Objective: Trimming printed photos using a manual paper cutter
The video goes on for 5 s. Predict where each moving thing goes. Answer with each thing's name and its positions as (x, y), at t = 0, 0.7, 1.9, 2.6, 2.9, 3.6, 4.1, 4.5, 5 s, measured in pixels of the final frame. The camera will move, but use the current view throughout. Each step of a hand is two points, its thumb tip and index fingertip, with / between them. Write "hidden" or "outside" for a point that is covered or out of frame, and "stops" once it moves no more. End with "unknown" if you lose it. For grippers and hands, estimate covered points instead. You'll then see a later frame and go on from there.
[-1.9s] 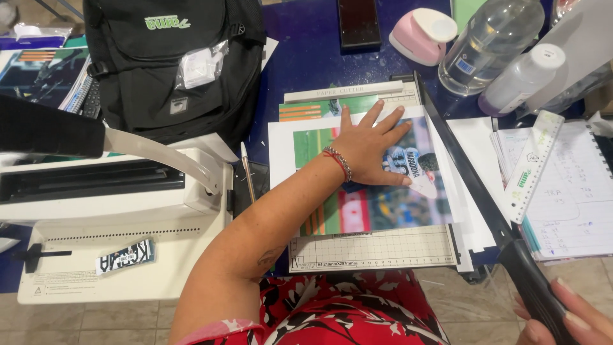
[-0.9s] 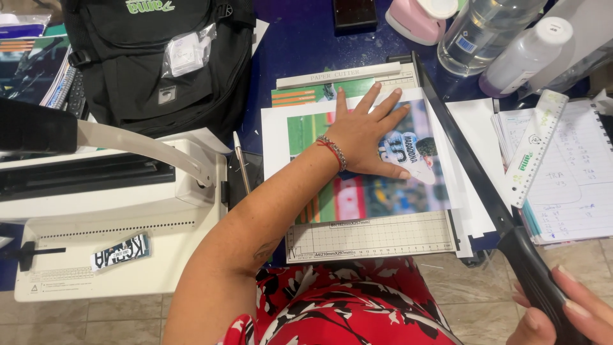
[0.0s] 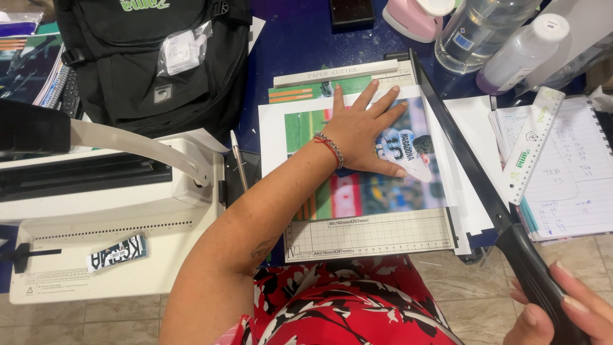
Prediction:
black paper cutter blade arm: (492, 205) (493, 208) (498, 202) (494, 205) (498, 205) (497, 206) (469, 223) (464, 237) (468, 270)
left hand: (404, 179)/(406, 104) (404, 179)/(406, 104) (404, 180)/(407, 104) (404, 179)/(407, 104) (404, 179)/(407, 104) (405, 179)/(408, 103) (406, 179)/(408, 103) (406, 178)/(409, 102) (393, 217)/(391, 148)
right hand: (537, 302)/(568, 301) (538, 304)/(568, 300) (559, 298)/(588, 281) (544, 305)/(575, 296) (541, 304)/(572, 296) (539, 303)/(569, 296) (484, 302)/(500, 305) (470, 294)/(487, 301) (445, 289)/(466, 274)

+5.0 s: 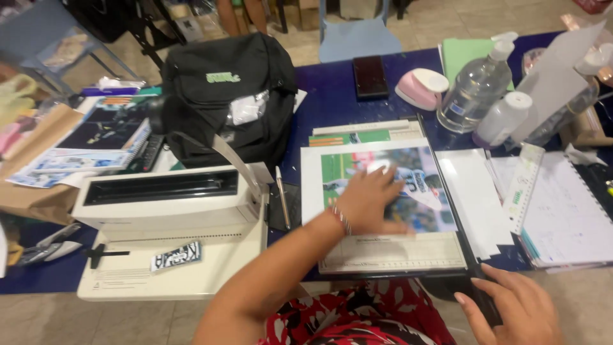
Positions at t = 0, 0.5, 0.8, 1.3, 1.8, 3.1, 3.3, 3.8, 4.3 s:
black paper cutter blade arm: (466, 249) (450, 228) (450, 228) (465, 234) (477, 239) (484, 212) (481, 213) stops
Maradona photo with light blue jersey: (375, 190) (360, 206) (362, 193) (397, 235) (361, 207) (388, 195) stops
left hand: (410, 233)/(406, 183) (374, 250)/(384, 238) (347, 219)/(360, 216) (337, 205)/(352, 187) (359, 163)/(374, 150) (430, 208)/(418, 161) stops
right hand: (459, 297)/(475, 284) (429, 280)/(435, 230) (454, 251)/(456, 215) (436, 248)/(434, 224) (503, 314)/(500, 270) (521, 290)/(552, 285) (518, 291)/(544, 289) (514, 288)/(541, 290) (514, 285)/(541, 291)

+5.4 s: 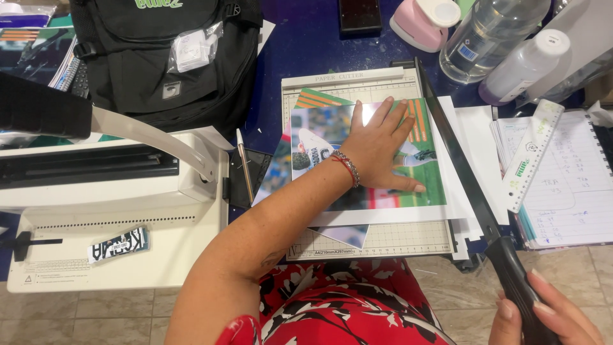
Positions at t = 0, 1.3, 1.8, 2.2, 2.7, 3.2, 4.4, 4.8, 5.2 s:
black paper cutter blade arm: (485, 217) (471, 226) (467, 229) (458, 230) (521, 192) (538, 193) (539, 190) (532, 191) (528, 191)
Maradona photo with light blue jersey: (370, 163) (369, 161) (369, 160) (367, 160) (366, 162) (361, 169) (389, 161) stops
left hand: (423, 193)/(411, 119) (423, 193)/(414, 118) (425, 193)/(414, 118) (424, 192)/(414, 116) (393, 159)/(374, 113) (377, 110)/(383, 91) (422, 190)/(419, 127) stops
right hand: (508, 295)/(540, 312) (477, 301)/(500, 308) (471, 301)/(492, 311) (461, 293)/(474, 302) (555, 270)/(602, 267) (574, 264)/outside (575, 260)/outside unknown

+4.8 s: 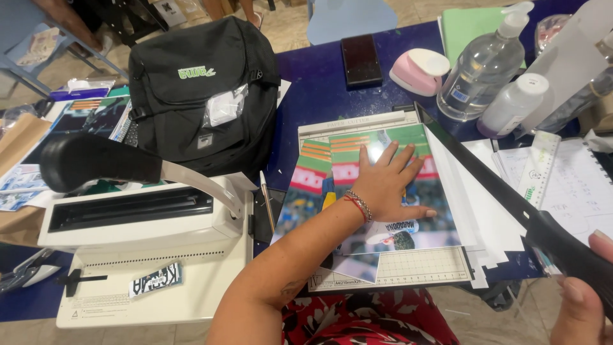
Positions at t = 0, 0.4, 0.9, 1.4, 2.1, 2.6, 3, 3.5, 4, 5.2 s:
black paper cutter blade arm: (528, 207) (529, 210) (531, 213) (524, 215) (521, 218) (519, 220) (519, 221) (519, 221) (507, 231) (488, 254)
left hand: (434, 213)/(422, 159) (434, 212)/(422, 159) (435, 212)/(423, 158) (435, 212)/(422, 159) (434, 213)/(421, 158) (433, 213)/(420, 159) (433, 213)/(421, 159) (436, 217)/(421, 148) (437, 219)/(423, 147) (441, 221)/(428, 145)

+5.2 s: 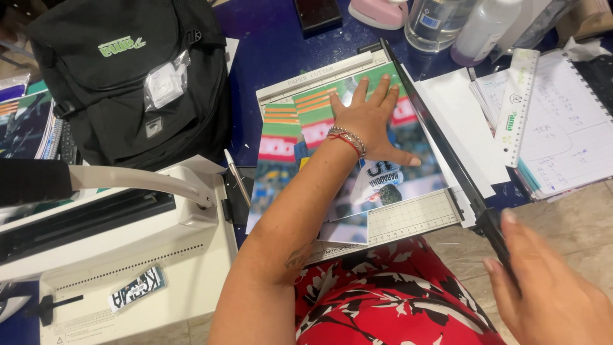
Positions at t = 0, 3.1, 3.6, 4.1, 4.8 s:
black paper cutter blade arm: (472, 194) hidden hidden hidden outside
Maradona photo with light blue jersey: (374, 142) hidden hidden (370, 160) (394, 176)
dark footballer photo: (19, 129) outside outside outside (305, 275)
left hand: (421, 167)/(398, 86) (32, 153)/(6, 148) outside outside (283, 222)/(271, 202)

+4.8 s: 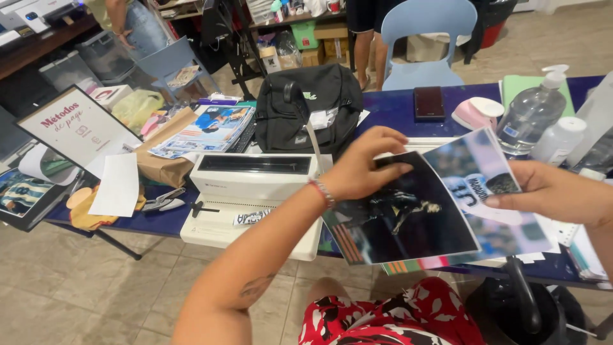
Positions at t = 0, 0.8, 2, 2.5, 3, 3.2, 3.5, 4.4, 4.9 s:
Maradona photo with light blue jersey: (471, 196) (524, 183) hidden hidden (445, 206) (443, 208) (439, 211) (430, 219) (439, 221)
dark footballer photo: (402, 211) (444, 178) (442, 184) (447, 176) (488, 177) (428, 172) (424, 176) hidden hidden
left hand: (406, 169)/(403, 159) (391, 175)/(363, 143) (389, 184)/(378, 189) (389, 184)/(380, 187) (378, 210)/(392, 208) (375, 195)/(374, 193) (376, 208)/(377, 208) (390, 269)/(408, 225) (390, 225)/(389, 218)
right hand: (488, 202)/(478, 201) (483, 201)/(482, 197) (470, 191)/(476, 180) (476, 186)/(492, 172) (487, 186)/(466, 188) (493, 184)/(502, 163) (488, 193)/(498, 174) unknown

